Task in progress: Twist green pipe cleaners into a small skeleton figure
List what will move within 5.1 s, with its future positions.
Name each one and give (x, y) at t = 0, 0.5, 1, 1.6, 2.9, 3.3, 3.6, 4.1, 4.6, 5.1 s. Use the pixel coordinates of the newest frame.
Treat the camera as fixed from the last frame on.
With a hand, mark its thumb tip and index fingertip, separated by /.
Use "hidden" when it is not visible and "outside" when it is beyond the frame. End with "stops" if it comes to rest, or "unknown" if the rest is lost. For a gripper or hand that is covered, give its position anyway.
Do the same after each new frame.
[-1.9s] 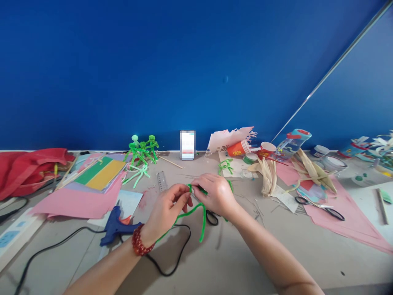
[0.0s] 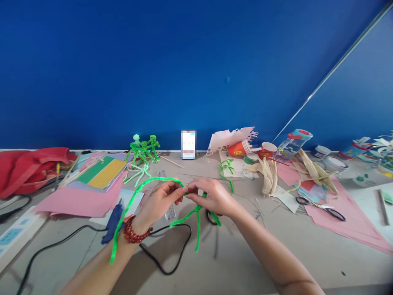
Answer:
left hand: (186, 187)/(182, 196) (186, 187)/(184, 196) (186, 188)/(183, 197) (182, 188)/(187, 186) (186, 191)/(185, 198) (184, 188)/(189, 189) (185, 190)/(187, 191) (183, 187)/(188, 191) (183, 193)/(189, 189) (185, 188)/(181, 198)
right hand: (189, 195)/(186, 194) (191, 195)/(188, 196) (191, 195)/(190, 201) (195, 188)/(195, 191) (192, 198)/(192, 203) (195, 187)/(195, 189) (195, 187)/(194, 191) (195, 187)/(194, 189) (195, 187)/(194, 190) (194, 193)/(190, 197)

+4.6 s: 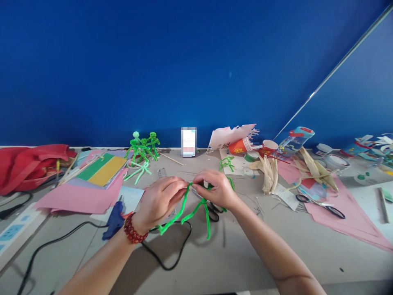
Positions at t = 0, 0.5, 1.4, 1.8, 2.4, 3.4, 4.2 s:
left hand: (182, 190)/(189, 186) (185, 186)/(181, 196) (183, 189)/(189, 185) (183, 187)/(186, 188) (184, 186)/(183, 190) (186, 186)/(187, 185) (185, 186)/(186, 187)

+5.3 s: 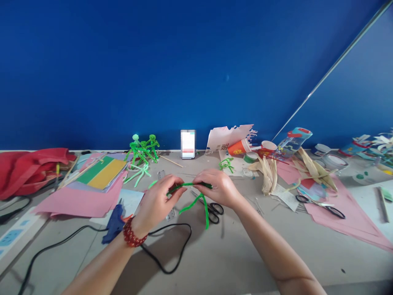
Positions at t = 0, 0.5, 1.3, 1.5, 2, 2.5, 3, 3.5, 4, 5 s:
green pipe cleaner figure: (199, 193) (199, 195) (195, 216) (195, 217) (203, 210) (204, 213) (206, 212) (214, 217) (211, 213) (209, 217)
left hand: (183, 188)/(182, 188) (184, 189)/(186, 190) (189, 203)/(189, 205) (187, 199)/(188, 208) (181, 199)/(178, 200) (183, 200)/(182, 201) (182, 199)/(186, 198) (187, 193)/(187, 198) (191, 198)/(189, 206) (189, 194)/(184, 205)
right hand: (196, 184)/(193, 186) (195, 186)/(192, 189) (188, 217)/(184, 201) (188, 216)/(184, 201) (192, 197)/(190, 195) (192, 194)/(190, 197) (196, 191)/(195, 194) (196, 201)/(195, 206) (197, 193)/(197, 196) (193, 201)/(193, 202)

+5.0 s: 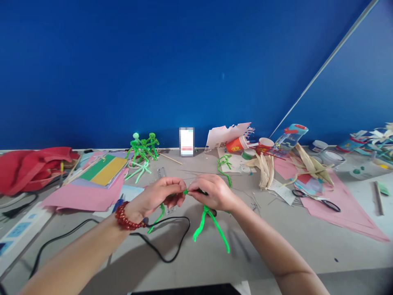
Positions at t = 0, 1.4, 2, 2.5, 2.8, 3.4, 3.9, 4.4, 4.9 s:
green pipe cleaner figure: (204, 207) (207, 206) (209, 202) (203, 204) (205, 202) (202, 206) (199, 202) (201, 202) (201, 196)
left hand: (186, 187)/(182, 197) (184, 187)/(185, 192) (184, 185)/(184, 185) (189, 190)/(189, 188) (181, 188)/(188, 183) (182, 190)/(188, 187) stops
right hand: (190, 192)/(190, 194) (191, 187)/(190, 188) (193, 186)/(189, 188) (195, 181)/(193, 184) (195, 183)/(193, 185) (193, 187)/(190, 189) (191, 184)/(189, 184) (190, 187)/(188, 190) (193, 183)/(193, 187)

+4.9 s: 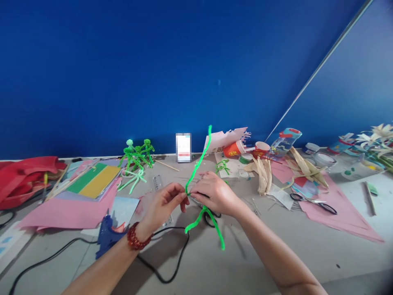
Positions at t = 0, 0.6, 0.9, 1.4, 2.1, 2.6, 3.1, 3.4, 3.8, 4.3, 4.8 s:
green pipe cleaner figure: (201, 208) (197, 209) (198, 204) (201, 209) (198, 211) (197, 210) (197, 210) (195, 209) (198, 207) (193, 194) (187, 197)
left hand: (187, 192)/(185, 197) (185, 192)/(183, 195) (179, 201)/(184, 195) (178, 203)/(189, 197) (182, 197)/(187, 196) (183, 195)/(185, 198) (185, 195)/(186, 195) (185, 195)/(186, 198) (188, 195)/(187, 191) (182, 191)/(180, 184) (184, 195)/(185, 192)

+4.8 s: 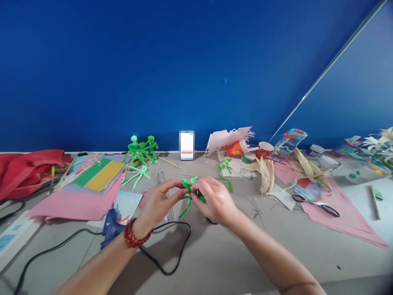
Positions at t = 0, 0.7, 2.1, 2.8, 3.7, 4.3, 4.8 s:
green pipe cleaner figure: (190, 193) (186, 194) (181, 220) (177, 224) (177, 213) (177, 216) (180, 221)
black-handled scissors: (211, 221) hidden hidden hidden (210, 202) (213, 217) (212, 218)
left hand: (188, 191)/(189, 189) (183, 192)/(186, 192) (191, 199)/(190, 205) (186, 199)/(184, 206) (186, 199)/(187, 197) (187, 199)/(184, 200) (190, 205)/(188, 206)
right hand: (194, 191)/(193, 195) (188, 197)/(189, 198) (194, 202)/(193, 208) (193, 205)/(191, 210) (214, 209)/(215, 208) (221, 225)/(217, 225) (219, 223)/(214, 228)

